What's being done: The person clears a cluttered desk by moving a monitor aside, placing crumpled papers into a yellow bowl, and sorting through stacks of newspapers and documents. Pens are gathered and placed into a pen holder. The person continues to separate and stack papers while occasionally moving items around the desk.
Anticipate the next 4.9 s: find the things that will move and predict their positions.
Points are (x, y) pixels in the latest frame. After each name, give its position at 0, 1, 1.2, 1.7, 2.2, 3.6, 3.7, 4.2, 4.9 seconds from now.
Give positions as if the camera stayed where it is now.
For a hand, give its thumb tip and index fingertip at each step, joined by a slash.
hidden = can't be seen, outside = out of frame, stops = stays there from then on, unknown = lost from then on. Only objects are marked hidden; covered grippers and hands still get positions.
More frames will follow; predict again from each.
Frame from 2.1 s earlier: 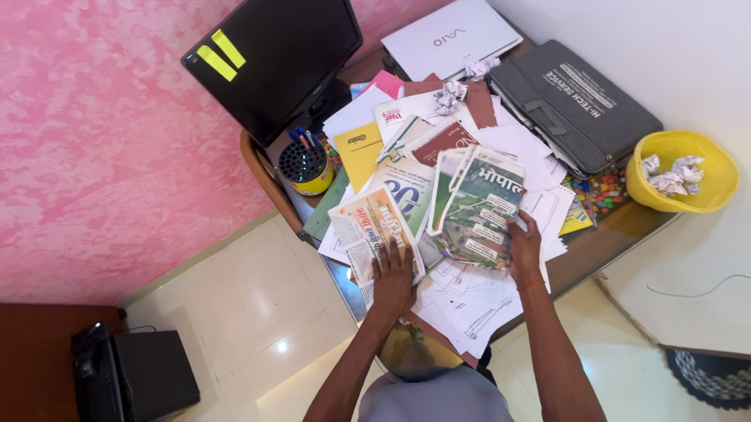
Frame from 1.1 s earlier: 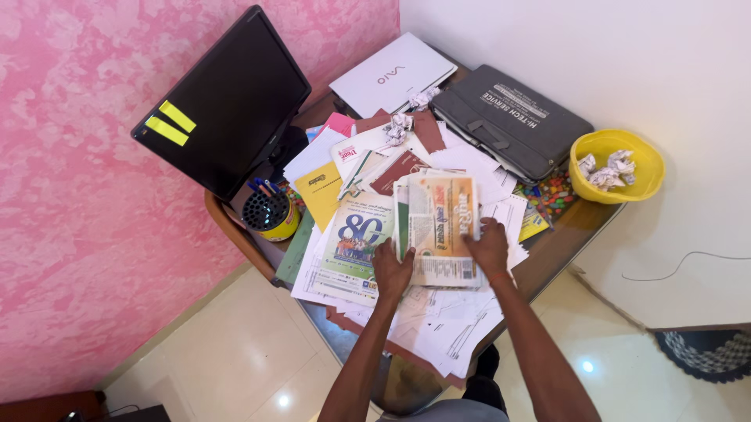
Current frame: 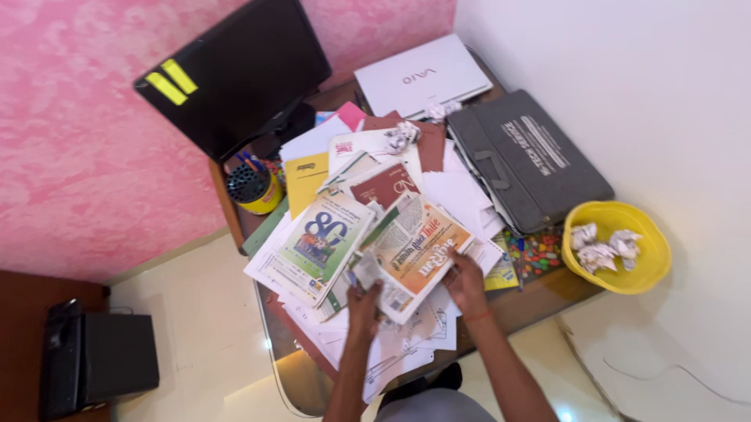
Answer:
folded newspaper with orange masthead: (413, 256) (422, 210) (432, 196) (465, 167) (477, 157) hidden hidden hidden hidden
folded newspaper with blue 80 advert: (319, 240) (319, 240) (319, 240) (319, 240) (319, 240) (319, 240) (319, 240) (363, 232) (411, 206)
gray Hi-Tech Service laptop bag: (528, 162) (541, 158) (542, 157) (553, 154) (555, 143) (543, 152) stops
left hand: (380, 283)/(373, 275) (395, 243)/(381, 233) (404, 228)/(395, 219) (436, 186)/(431, 179) (461, 166)/(453, 158) (458, 179)/(450, 169) (426, 191)/(421, 182) (386, 267)/(373, 241) (359, 247)/(341, 233)
right hand: (451, 251)/(449, 247) (486, 181)/(496, 167) (498, 167)/(502, 164) (522, 155)/(525, 153) (523, 146)/(525, 144) (486, 187)/(484, 183) (466, 197)/(466, 193) (398, 224)/(403, 195) (457, 201)/(460, 195)

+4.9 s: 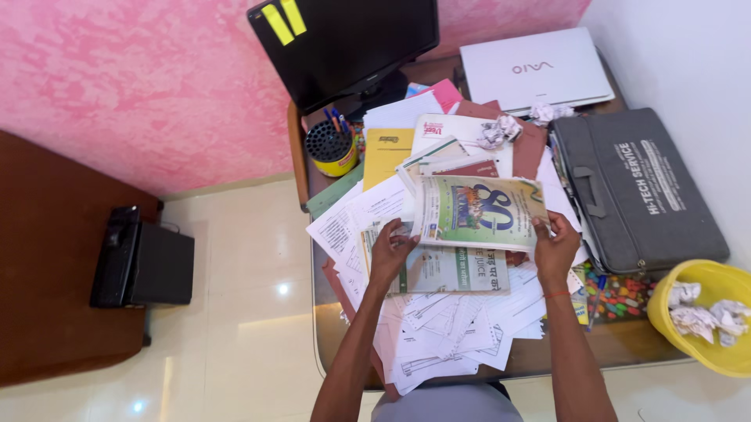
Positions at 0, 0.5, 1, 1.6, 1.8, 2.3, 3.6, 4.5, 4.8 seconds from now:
folded newspaper with blue 80 advert: (481, 212) (464, 231) (500, 232) (543, 224) (558, 228) hidden hidden hidden hidden
folded newspaper with green and white juice advert: (448, 268) (448, 268) (448, 268) (448, 268) (448, 268) (448, 268) (472, 245) (484, 241) (482, 239)
gray Hi-Tech Service laptop bag: (637, 190) (637, 190) (638, 190) (644, 188) (649, 187) (655, 189) (646, 189) stops
left hand: (415, 240)/(398, 220) (425, 234)/(425, 226) (469, 238)/(468, 230) (526, 227)/(520, 224) (568, 231)/(561, 225) (579, 240)/(575, 238) (417, 265)/(400, 252) (427, 251)/(431, 250) (423, 248)/(424, 251)
right hand: (533, 219)/(537, 214) (529, 241)/(530, 239) (591, 228)/(603, 219) (621, 223)/(625, 222) (620, 223)/(624, 221) (620, 225)/(625, 221) (518, 250)/(524, 246) (525, 262)/(525, 249) (525, 244)/(528, 243)

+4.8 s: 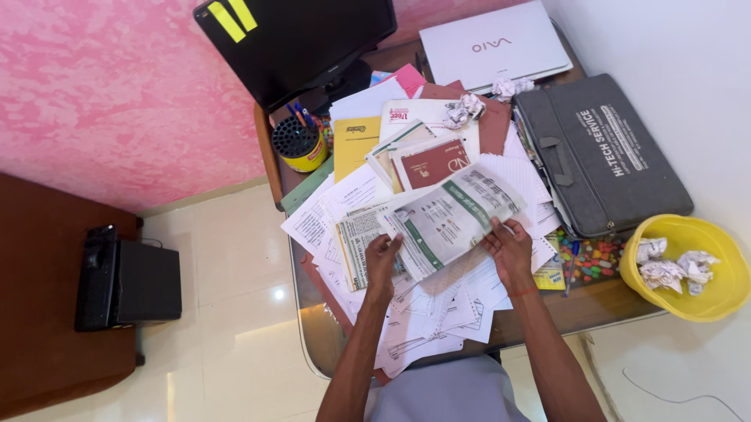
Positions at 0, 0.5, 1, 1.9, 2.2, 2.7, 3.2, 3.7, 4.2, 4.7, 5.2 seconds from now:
folded newspaper with green and white juice advert: (452, 220) (494, 236) (497, 266) (461, 230) (446, 238) (447, 247) (440, 254) (504, 206) (460, 208) (434, 205) (449, 192)
folded newspaper with black and white text columns: (361, 240) (361, 240) (401, 235) (407, 238) (405, 214) hidden hidden hidden hidden hidden hidden
left hand: (397, 236)/(399, 239) (477, 313)/(471, 291) (420, 249)/(409, 217) (405, 212)/(408, 214) (418, 217)/(422, 214) (419, 221)/(409, 212) (433, 222)/(407, 200) (428, 185)/(448, 184) (449, 223)/(432, 216) (421, 210)/(410, 203) (427, 197)/(423, 190)
right hand: (496, 221)/(499, 220) (542, 208)/(516, 197) (523, 262)/(534, 244) (489, 226)/(490, 219) (470, 241)/(484, 226) (474, 240)/(482, 230) (473, 238)/(478, 230) (548, 191)/(537, 185) (536, 181)/(539, 176) (540, 167)/(549, 151) (559, 153)/(567, 148)

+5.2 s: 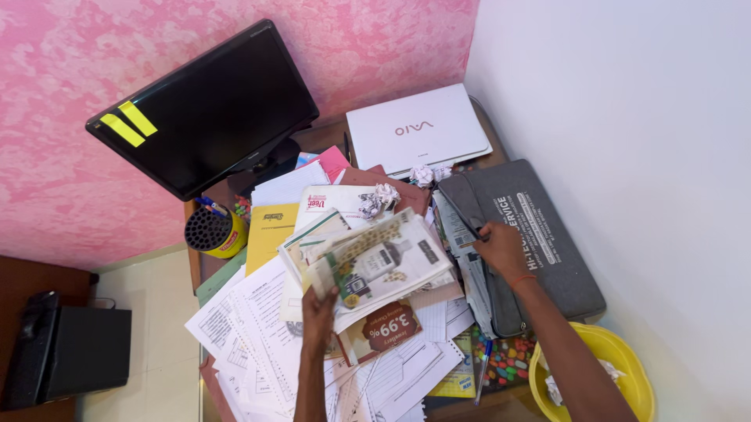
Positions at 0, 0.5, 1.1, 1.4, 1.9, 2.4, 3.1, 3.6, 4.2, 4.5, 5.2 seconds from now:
folded newspaper with green and white juice advert: (381, 265) (444, 222) hidden hidden hidden hidden hidden hidden hidden hidden hidden
folded newspaper with maroon advert: (375, 324) (375, 324) (375, 324) (375, 324) (364, 290) (343, 310) (349, 332) (323, 359) (283, 371) (298, 358) (350, 310)
left hand: (336, 290)/(335, 280) (429, 224)/(426, 215) (440, 205)/(430, 201) (452, 218)/(435, 205) (337, 312)/(331, 300) (337, 330)/(343, 325) (290, 348)/(296, 344) (286, 355)/(286, 360) (274, 370)/(281, 337) (216, 343)/(263, 336) (306, 305)/(310, 290)
right hand: (473, 242)/(482, 237) (482, 236)/(488, 228) (479, 235)/(483, 221) (473, 257)/(468, 232) (414, 304)/(419, 286) (363, 359)/(391, 322) (418, 363)/(425, 353) (390, 380)/(403, 366) (335, 355)/(365, 337) (378, 352)/(397, 334) (472, 289)/(479, 279)

